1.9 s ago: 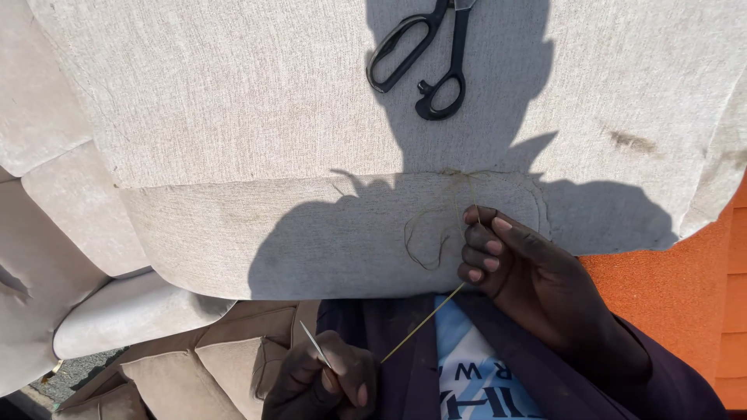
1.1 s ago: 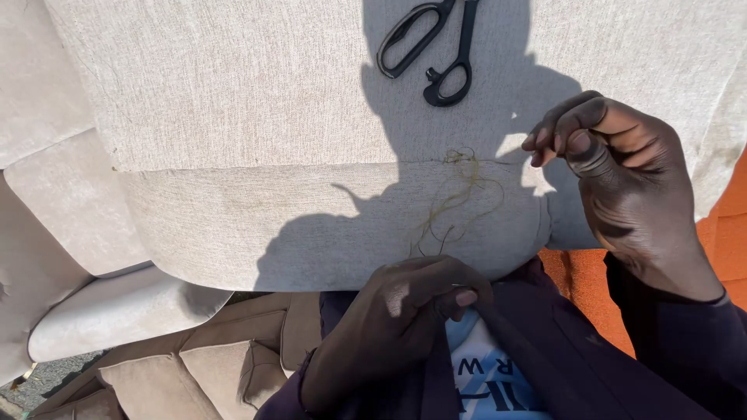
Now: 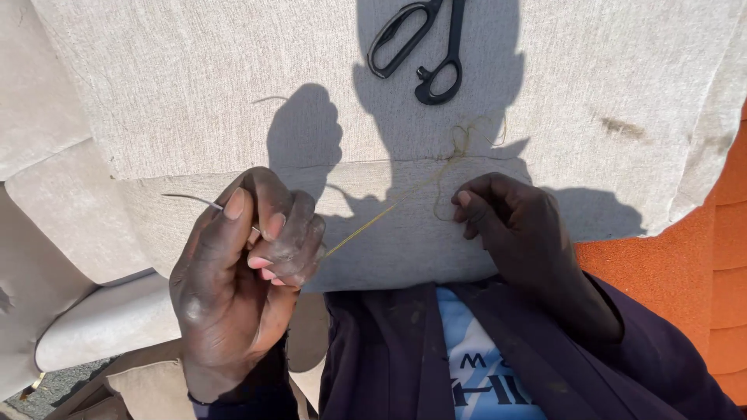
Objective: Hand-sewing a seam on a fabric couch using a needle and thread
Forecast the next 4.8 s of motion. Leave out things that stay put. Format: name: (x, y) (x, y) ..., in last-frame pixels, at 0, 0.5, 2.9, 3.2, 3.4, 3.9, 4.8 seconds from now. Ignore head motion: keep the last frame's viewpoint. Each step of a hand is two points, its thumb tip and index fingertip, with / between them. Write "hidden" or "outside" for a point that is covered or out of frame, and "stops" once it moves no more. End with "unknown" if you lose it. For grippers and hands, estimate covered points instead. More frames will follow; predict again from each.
curved metal needle: (210, 204) (337, 327) (325, 191) (266, 313) outside (170, 330) (441, 154)
yellow sewing thread: (403, 201) (449, 213) (470, 158) (449, 195) (446, 260) (458, 249) (467, 197)
left hand: (249, 213)/(272, 256) (373, 346)/(387, 378) (358, 139)/(377, 124) (306, 321)/(329, 339) (282, 393)/(305, 407) (209, 327)/(208, 307) (412, 186)/(421, 163)
right hand: (465, 201)/(452, 200) (485, 200)/(489, 177) unknown

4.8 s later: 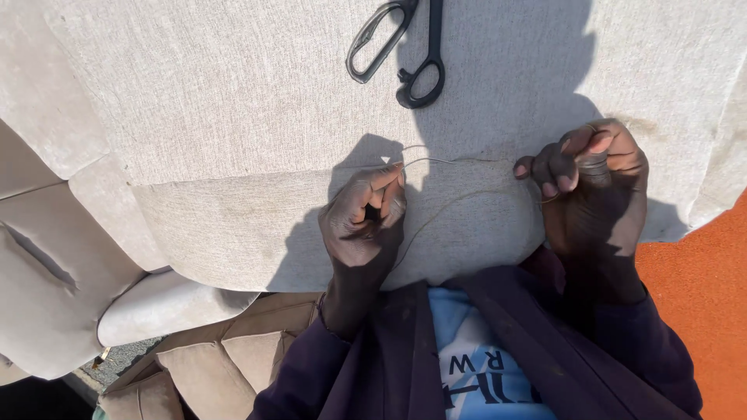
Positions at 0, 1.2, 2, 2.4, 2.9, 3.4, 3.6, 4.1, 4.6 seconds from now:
curved metal needle: (423, 160) (453, 161) (525, 170) (382, 294) (445, 164) (441, 154) (442, 153) (458, 160) (535, 177)
yellow sewing thread: (449, 204) (463, 198) (466, 239) (467, 265) (485, 252) (471, 231) (475, 229) (464, 243) (483, 235)
left hand: (395, 192)/(399, 170) (422, 176)/(432, 173) (503, 146)/(512, 149) (390, 308)/(415, 321) (414, 196)/(414, 177) (422, 187)/(423, 171) (416, 173)/(421, 168) (420, 177)/(418, 168) (524, 157)/(518, 159)
right hand: (575, 142)/(582, 160) (483, 250)/(467, 262) (426, 308)/(409, 280) (522, 204)/(473, 190) (531, 333)/(491, 304) (499, 333)/(470, 309) (454, 318)/(428, 296) (415, 357)/(386, 318) (458, 271)/(437, 272)

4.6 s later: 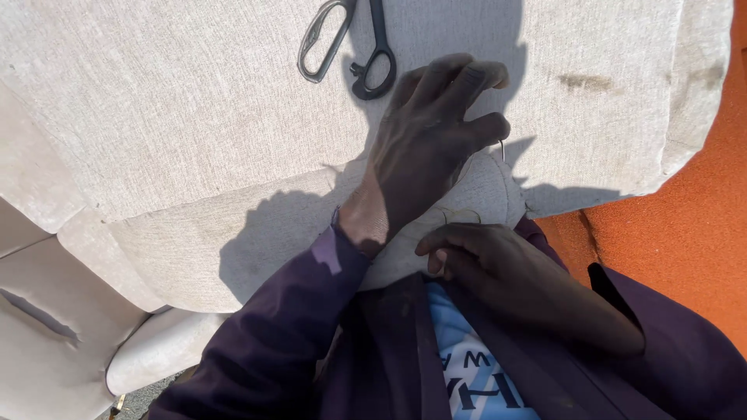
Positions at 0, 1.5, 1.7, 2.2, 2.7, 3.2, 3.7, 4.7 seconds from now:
curved metal needle: (502, 148) (480, 213) (333, 291) (147, 301) (231, 213) (407, 151) (416, 145) (428, 146)
yellow sewing thread: (461, 215) (462, 233) (433, 206) (410, 236) (423, 228) (431, 202) (430, 194) (441, 182)
left hand: (488, 131)/(482, 134) (443, 207)/(487, 209) (346, 278)/(379, 278) (152, 320)/(160, 317) (215, 243)/(228, 235) (382, 179)/(383, 159) (405, 181)/(402, 163) (404, 165)/(395, 175)
right hand: (442, 254)/(423, 259) (532, 210)/(505, 254) (465, 199)/(420, 198) (488, 205)/(447, 213) (494, 145)/(473, 151) (544, 147)/(510, 152) (498, 197)/(468, 197) (441, 232)/(428, 225)

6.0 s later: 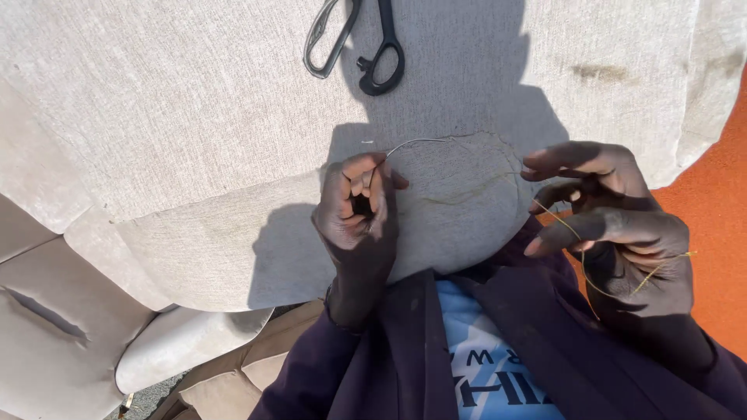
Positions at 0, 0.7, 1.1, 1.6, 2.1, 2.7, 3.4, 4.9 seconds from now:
curved metal needle: (409, 142) (423, 136) (471, 131) (504, 156) (226, 235) (435, 133) (438, 140) (475, 91)
yellow sewing thread: (514, 181) (478, 186) (475, 188) (455, 220) (477, 230) (476, 210) (464, 199) (488, 208)
left hand: (379, 171)/(377, 159) (402, 159)/(403, 162) (437, 143)/(439, 143) (488, 131)/(486, 131) (256, 233)/(271, 225) (411, 153)/(410, 150) (418, 146)/(426, 152) (508, 110)/(520, 118)
right hand: (579, 243)/(545, 245) (480, 283)/(457, 274) (409, 304)/(382, 260) (438, 313)/(446, 312) (611, 156)/(575, 142) (552, 211)/(520, 210) (489, 232)/(461, 230) (485, 279)/(450, 268)

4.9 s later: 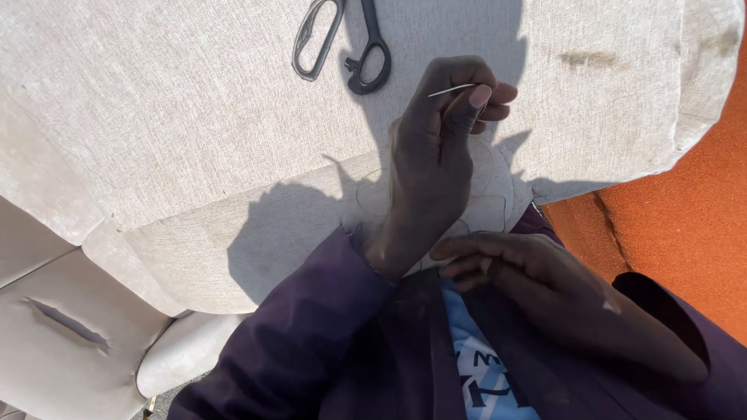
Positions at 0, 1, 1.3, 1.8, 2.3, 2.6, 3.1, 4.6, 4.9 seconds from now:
curved metal needle: (455, 89) (426, 134) (430, 131) (454, 136) (541, 191) (441, 214) (205, 255) (449, 130) (443, 132)
yellow sewing thread: (479, 204) (468, 235) (458, 221) (450, 232) (477, 236) (472, 169) (428, 219) (484, 187) (476, 188)
left hand: (489, 105)/(502, 112) (404, 155)/(403, 157) (407, 148)/(409, 147) (421, 146)/(420, 136) (517, 143)/(524, 137) (456, 218)/(483, 230) (234, 246)/(255, 237) (423, 158)/(421, 147) (418, 157)/(419, 156)
right hand: (482, 276)/(446, 266) (654, 314)/(451, 308) (454, 301)/(434, 269) (530, 115)/(533, 134) (532, 173)/(531, 191) (499, 194)/(456, 199) (530, 125)/(508, 145) (475, 242)/(456, 250) (466, 244)/(448, 251)

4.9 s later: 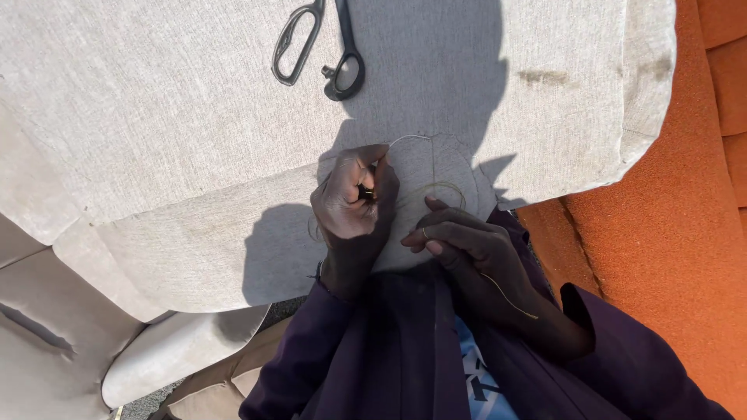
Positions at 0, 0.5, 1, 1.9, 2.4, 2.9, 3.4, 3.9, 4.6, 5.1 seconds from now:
curved metal needle: (407, 136) (403, 138) (424, 139) (512, 86) (212, 189) (420, 133) (413, 133) (446, 135) (474, 133) (406, 208)
yellow sewing thread: (435, 189) (434, 187) (434, 190) (415, 244) (476, 211) (438, 243) (439, 218) (427, 226) (430, 235) (447, 170)
left hand: (385, 159)/(384, 157) (375, 158)/(387, 146) (398, 148)/(410, 144) (489, 105)/(496, 98) (253, 193)/(273, 169) (398, 150)/(403, 144) (394, 149)/(400, 150) (415, 132)/(420, 142) (470, 135)/(462, 132) (413, 226)/(430, 234)
right hand: (423, 240)/(408, 248) (422, 235)/(407, 245) (406, 240)/(396, 244) (445, 366)/(405, 335) (593, 141)/(557, 126) (494, 349)/(464, 332) (422, 311)/(407, 290) (455, 203)/(462, 195) (468, 144)/(473, 173) (471, 190)/(434, 189)

